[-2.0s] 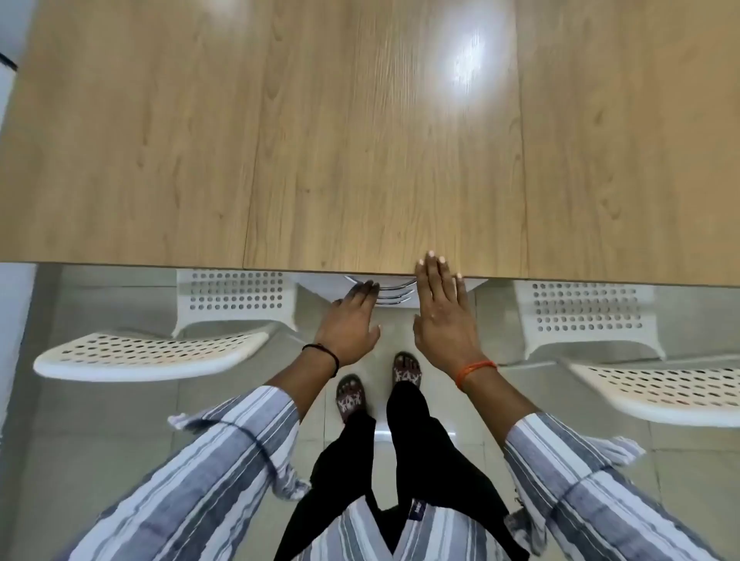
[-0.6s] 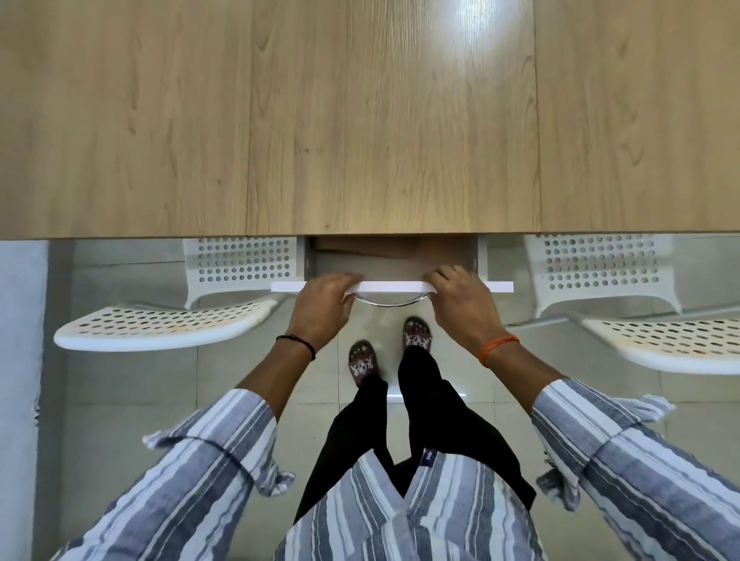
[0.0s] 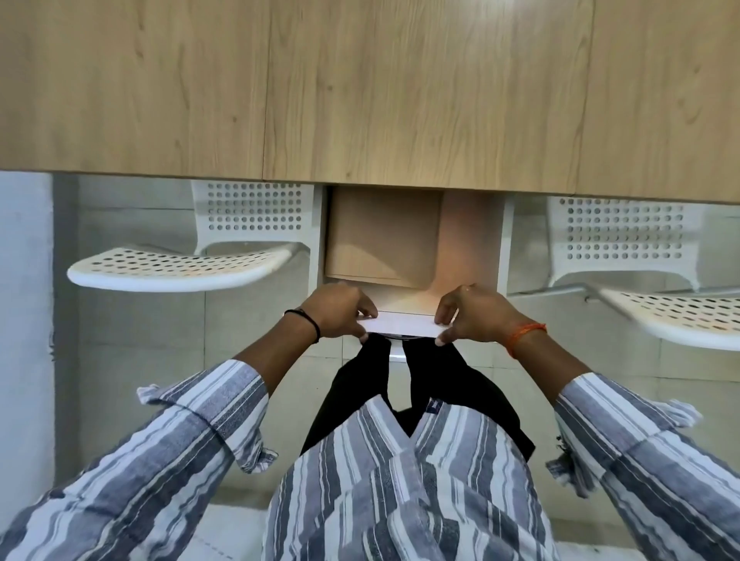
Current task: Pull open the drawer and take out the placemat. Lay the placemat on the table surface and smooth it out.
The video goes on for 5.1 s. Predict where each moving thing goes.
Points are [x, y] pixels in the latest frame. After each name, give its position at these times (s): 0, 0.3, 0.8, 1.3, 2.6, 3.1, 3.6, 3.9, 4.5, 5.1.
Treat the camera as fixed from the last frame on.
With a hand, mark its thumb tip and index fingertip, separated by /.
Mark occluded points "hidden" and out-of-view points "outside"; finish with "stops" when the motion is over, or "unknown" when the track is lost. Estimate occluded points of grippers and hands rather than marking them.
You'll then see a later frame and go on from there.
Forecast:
white drawer: [410, 268] [407, 291] stops
stack of tan placemats: [382, 237] [382, 237] [386, 240] [402, 253] [387, 278] [375, 31] [415, 27] [407, 19] outside [427, 22]
left hand: [367, 335]/[375, 312] [375, 294]/[373, 275] [363, 243]/[334, 224] [380, 251]/[354, 253] [330, 259]/[344, 244] [389, 89]/[387, 80] [443, 67]/[438, 97] [351, 39]/[298, 43] outside [321, 39]/[315, 20]
right hand: [435, 342]/[438, 324] [427, 299]/[439, 275] [421, 255]/[427, 251] [438, 265]/[458, 261] [442, 262]/[454, 258] [500, 36]/[533, 4] [486, 96]/[508, 83] [479, 88]/[491, 68] outside [527, 48]/[535, 20]

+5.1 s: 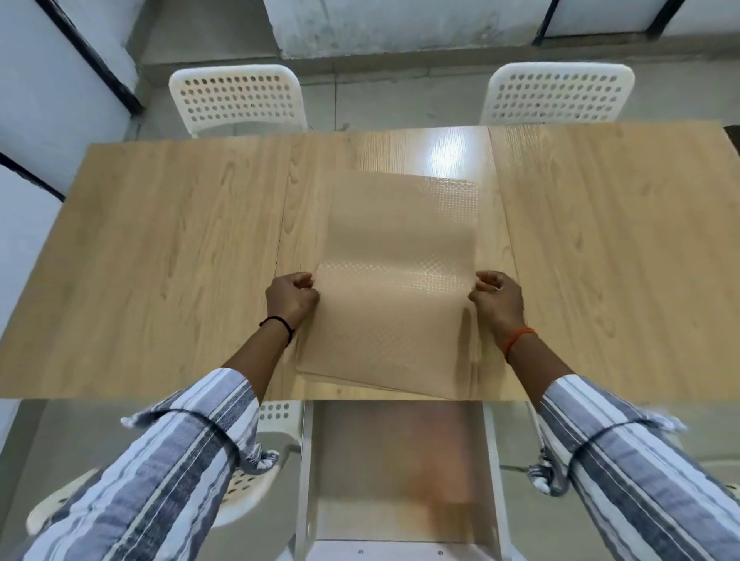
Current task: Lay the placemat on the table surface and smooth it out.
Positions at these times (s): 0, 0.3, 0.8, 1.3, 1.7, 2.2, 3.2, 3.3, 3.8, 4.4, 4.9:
stack of tan placemats: [395, 283] [395, 283] [392, 285] [374, 279] stops
tan textured placemat: [395, 283] [394, 284] [391, 285] [390, 283] [390, 282] [385, 282] [473, 318] [502, 332] [666, 335] [669, 314] [694, 308]
left hand: [315, 292]/[310, 276] [316, 301]/[316, 310] [321, 298]/[319, 306] [312, 282]/[315, 282] [307, 274]/[305, 276] [294, 276]/[299, 278] [401, 252]/[404, 253] [433, 256]/[435, 259] [569, 296]/[573, 288] [600, 337]/[591, 333] [652, 319]/[635, 299]
right hand: [471, 294]/[473, 275] [442, 302]/[454, 277] [439, 308]/[458, 277] [442, 300]/[455, 272] [448, 289]/[455, 272] [462, 279]/[471, 265] [552, 286]/[546, 285] [586, 295]/[576, 293] outside [730, 351]/outside [687, 354]/[714, 316]

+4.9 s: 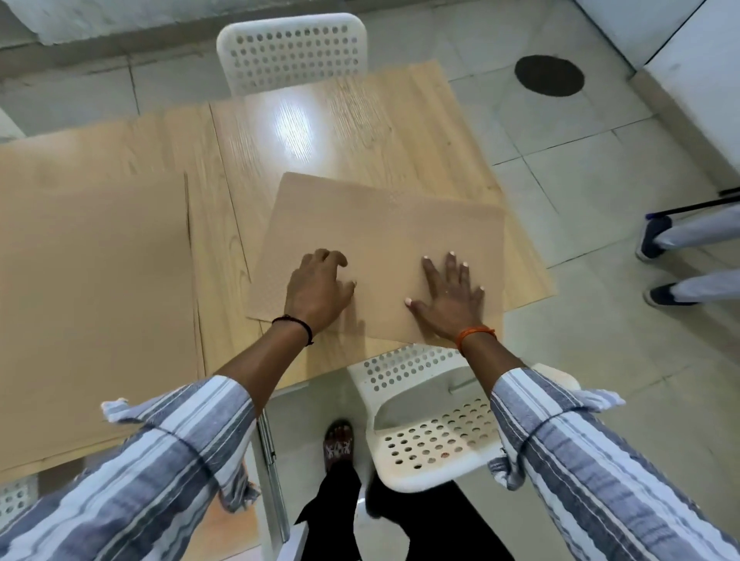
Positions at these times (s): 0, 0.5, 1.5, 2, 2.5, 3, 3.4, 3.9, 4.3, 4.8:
tan textured placemat: [382, 260] [418, 262] [429, 257] [428, 257] [426, 253] [419, 251] stops
left hand: [353, 279]/[343, 262] [396, 295]/[372, 239] [402, 294]/[377, 243] [402, 292]/[377, 240] [400, 291]/[377, 244] [386, 272]/[380, 197] [384, 272]/[377, 194] [412, 263]/[399, 192] [432, 278]/[439, 205] [434, 280]/[440, 206]
right hand: [408, 299]/[427, 256] [455, 286]/[453, 239] [448, 279]/[458, 233] [446, 278]/[457, 232] [446, 277]/[456, 230] [428, 241]/[427, 206] [427, 209]/[436, 178] [457, 191]/[474, 164] [463, 195]/[479, 168] [495, 243]/[513, 213]

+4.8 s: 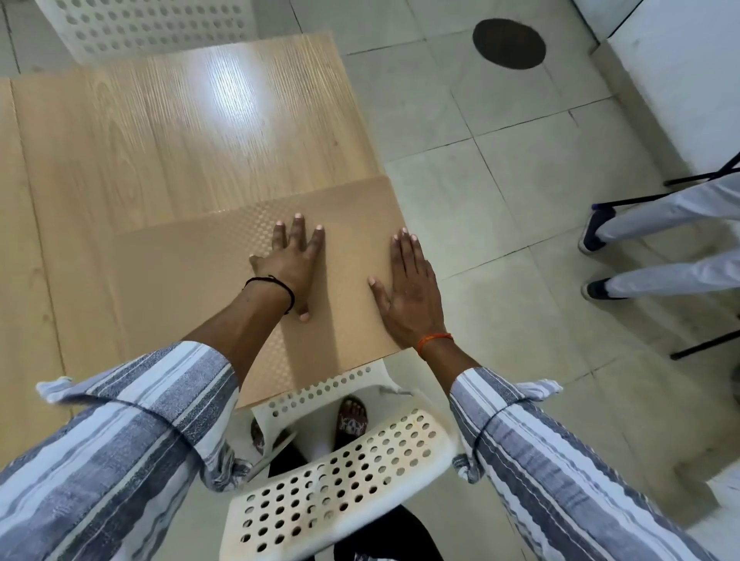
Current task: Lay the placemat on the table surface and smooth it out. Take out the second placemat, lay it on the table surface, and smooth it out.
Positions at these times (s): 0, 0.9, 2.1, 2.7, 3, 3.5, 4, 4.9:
left hand: [300, 321]/[314, 228] [320, 304]/[305, 269] [207, 357]/[177, 322] [173, 361]/[159, 321] [179, 353]/[154, 316] [178, 354]/[158, 316] [89, 412]/[112, 403] outside
right hand: [376, 276]/[401, 238] [351, 305]/[362, 267] [271, 313]/[277, 271] [137, 251]/[136, 203] [196, 307]/[197, 260] [338, 282]/[359, 248] [188, 380]/[179, 376] outside

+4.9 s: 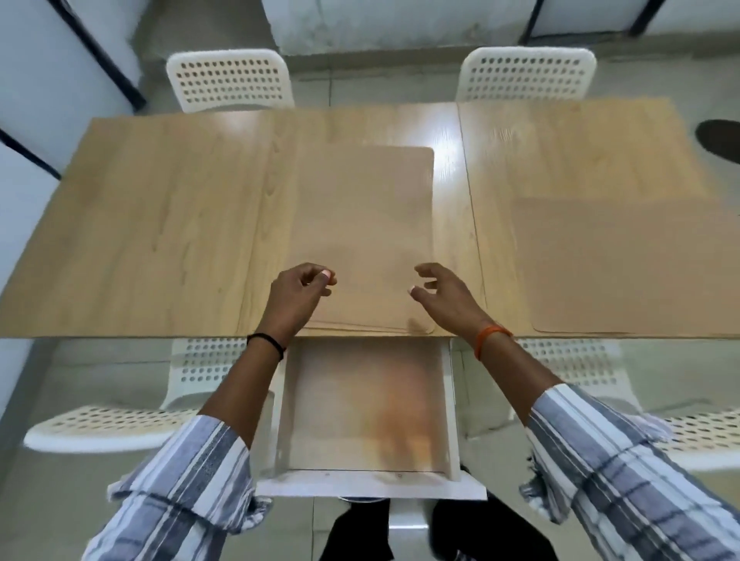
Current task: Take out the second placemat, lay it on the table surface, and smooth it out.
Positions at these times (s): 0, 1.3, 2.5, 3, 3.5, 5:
tan textured placemat: [362, 237] [362, 233] [144, 266] [124, 265] [112, 263] [98, 265]
left hand: [324, 272]/[334, 277] [304, 212]/[289, 215] [50, 263]/[36, 273] [54, 297]/[69, 313] [73, 296]/[67, 286] [76, 303]/[84, 282]
right hand: [412, 288]/[416, 268] [421, 205]/[421, 222] [219, 237]/[234, 234] [185, 289]/[204, 282] [168, 272]/[194, 233] [89, 295]/[115, 264]

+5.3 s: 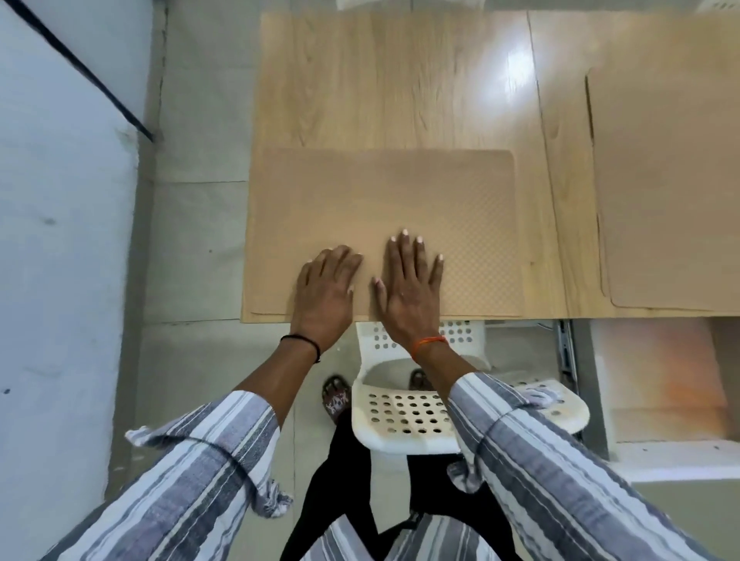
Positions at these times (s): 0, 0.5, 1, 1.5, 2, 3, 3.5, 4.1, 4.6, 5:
left hand: [346, 290]/[353, 256] [343, 297]/[352, 257] [324, 269]/[322, 249] [282, 281]/[272, 246] [309, 207]/[303, 185] [298, 191]/[291, 155] [380, 194]/[370, 155] [395, 204]/[389, 168] [394, 202]/[389, 170] [311, 226]/[292, 192]
right hand: [379, 278]/[396, 242] [465, 281]/[489, 245] [380, 273]/[390, 236] [381, 272]/[390, 234] [377, 273]/[389, 238] [419, 166]/[452, 139] [440, 163]/[478, 140] [472, 256]/[513, 229] [430, 226]/[445, 197] [424, 226]/[445, 196]

